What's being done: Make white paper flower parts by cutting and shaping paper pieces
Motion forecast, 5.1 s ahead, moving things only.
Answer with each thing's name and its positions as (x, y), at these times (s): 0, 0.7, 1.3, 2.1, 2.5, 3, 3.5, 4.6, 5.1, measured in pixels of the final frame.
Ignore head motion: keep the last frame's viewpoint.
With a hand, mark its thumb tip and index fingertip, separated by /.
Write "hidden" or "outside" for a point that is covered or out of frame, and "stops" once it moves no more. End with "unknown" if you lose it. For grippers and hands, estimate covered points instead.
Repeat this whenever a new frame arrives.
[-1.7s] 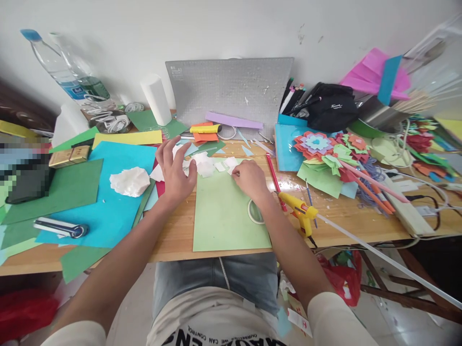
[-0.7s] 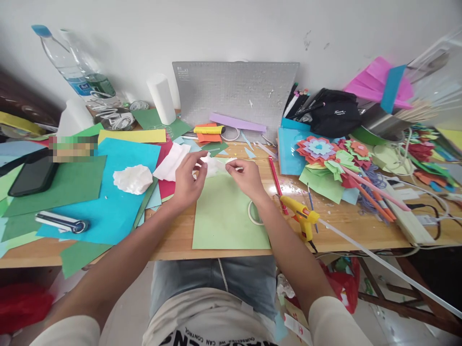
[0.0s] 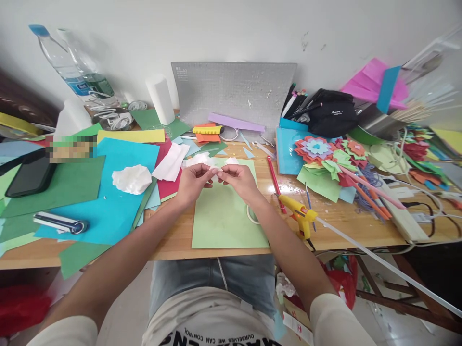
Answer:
small white tissue petal stack: (218, 172) (219, 169) (213, 165) (206, 167) (204, 164) (206, 163) (213, 165) (214, 167) (210, 166)
left hand: (221, 170)/(214, 176) (212, 169)/(210, 168) (205, 161)/(204, 166) (203, 159)/(200, 169) (194, 158)/(195, 159) (182, 151)/(188, 148) (213, 167)/(209, 162) (214, 169)/(210, 162) (204, 159)/(201, 158)
right hand: (216, 173)/(217, 176) (224, 165)/(223, 169) (222, 162)/(222, 170) (205, 158)/(206, 160) (206, 156)/(208, 158) (205, 150)/(207, 154) (213, 162)/(214, 164) (217, 165)/(216, 169) (222, 160)/(221, 163)

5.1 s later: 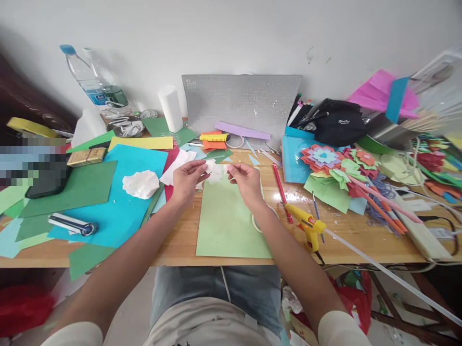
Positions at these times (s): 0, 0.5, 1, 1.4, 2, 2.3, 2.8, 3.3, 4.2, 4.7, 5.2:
small white tissue petal stack: hidden hidden hidden hidden hidden hidden hidden hidden (241, 174) (236, 172) (224, 178)
left hand: (211, 166)/(207, 164) (199, 158)/(194, 157) (220, 175)/(214, 168) (213, 168)/(208, 167) (204, 162)/(198, 160) (211, 168)/(204, 165) (211, 168)/(207, 164) (199, 162)/(201, 163) (220, 183)/(221, 182) (225, 180)/(227, 174) (223, 176)/(221, 174)
right hand: (228, 166)/(227, 170) (211, 161)/(209, 164) (221, 169)/(221, 172) (226, 168)/(225, 168) (219, 154)/(217, 161) (215, 167)/(217, 176) (221, 168)/(221, 174) (216, 158)/(217, 169) (247, 175)/(245, 176) (236, 170)/(236, 165) (224, 178)/(224, 172)

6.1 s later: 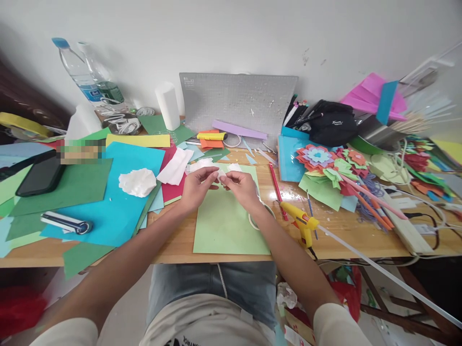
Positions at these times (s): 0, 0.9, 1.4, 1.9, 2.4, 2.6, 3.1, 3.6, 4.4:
small white tissue petal stack: (220, 176) (220, 176) (222, 174) (218, 170) (205, 170) (206, 171) (206, 170) (216, 170) (220, 172)
left hand: (219, 173)/(220, 170) (222, 175)/(217, 181) (221, 176)/(217, 179) (203, 162)/(198, 166) (198, 162)/(201, 161) (203, 163)/(203, 165) (187, 157)/(192, 158) (219, 177)/(211, 164) (219, 173)/(215, 174)
right hand: (219, 177)/(220, 182) (219, 177)/(221, 181) (224, 173)/(223, 179) (223, 166)/(222, 173) (208, 162)/(209, 171) (207, 163)/(209, 173) (210, 164)/(211, 168) (220, 172)/(218, 172) (223, 173)/(223, 177)

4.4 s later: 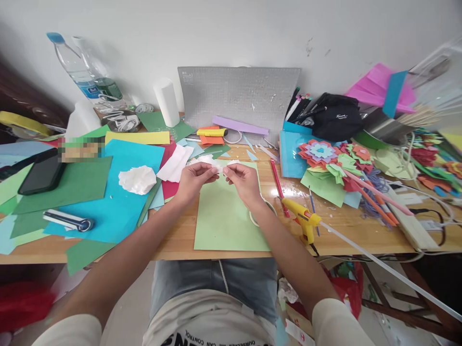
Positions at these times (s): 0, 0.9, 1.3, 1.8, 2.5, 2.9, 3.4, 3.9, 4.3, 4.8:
small white tissue petal stack: (220, 168) (208, 166) (220, 167) (219, 173) (220, 174) (220, 171) (220, 175) (218, 172) stops
left hand: (219, 169)/(215, 171) (190, 165)/(196, 154) (214, 167)/(213, 162) (222, 173)/(220, 175) (221, 170)/(215, 179) (222, 171)/(217, 174) (221, 172)/(219, 175) (214, 165)/(218, 170) (219, 170)/(218, 171) (203, 156)/(202, 160)
right hand: (224, 170)/(223, 173) (210, 158)/(210, 159) (224, 166)/(227, 152) (219, 175)/(220, 172) (221, 174)/(221, 175) (220, 174)/(221, 177) (217, 177)/(222, 183) (222, 172)/(222, 176) (222, 171)/(223, 176) (227, 160)/(227, 165)

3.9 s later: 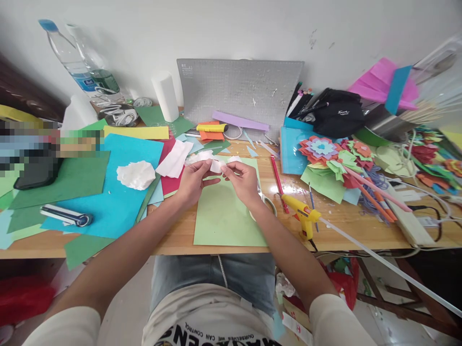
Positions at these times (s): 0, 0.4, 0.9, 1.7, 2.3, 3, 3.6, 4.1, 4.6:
small white tissue petal stack: (217, 167) (219, 167) (220, 166) (210, 166) (213, 164) (215, 164) (213, 163) (204, 160) hidden
left hand: (214, 160)/(217, 166) (219, 165)/(217, 166) (202, 151)/(202, 155) (215, 161)/(208, 164) (212, 160)/(207, 160) (216, 164)/(215, 165) (208, 160)/(207, 165) (190, 156)/(194, 152) (196, 161)/(205, 151)
right hand: (221, 167)/(222, 172) (222, 167)/(222, 171) (227, 155)/(227, 160) (211, 160)/(210, 162) (219, 158)/(217, 160) (219, 159)/(215, 160) (222, 158)/(219, 160) (210, 152)/(208, 152) (241, 172)/(245, 170)

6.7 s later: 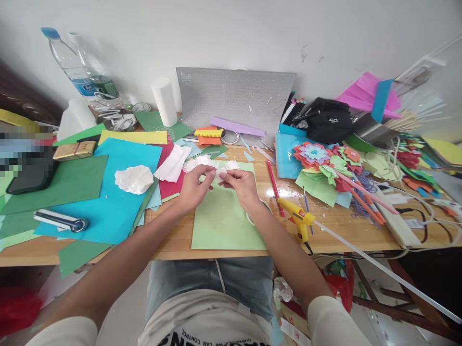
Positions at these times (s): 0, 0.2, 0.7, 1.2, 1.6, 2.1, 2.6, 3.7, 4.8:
small white tissue petal stack: (221, 174) (219, 174) (219, 175) (220, 172) (223, 172) (221, 173) (221, 173) (210, 169) (210, 168)
left hand: (216, 173)/(218, 172) (221, 174)/(219, 175) (219, 171)/(214, 179) (220, 172)/(218, 176) (219, 173)/(216, 176) (220, 174)/(218, 177) (219, 173)/(217, 175) (191, 151)/(190, 155) (204, 160)/(201, 163)
right hand: (219, 174)/(220, 175) (218, 174)/(219, 175) (218, 176)/(221, 178) (222, 171)/(221, 175) (224, 171)/(231, 169) (224, 174)/(223, 176) (224, 174)/(224, 176) (220, 163)/(217, 164) (218, 158)/(218, 162)

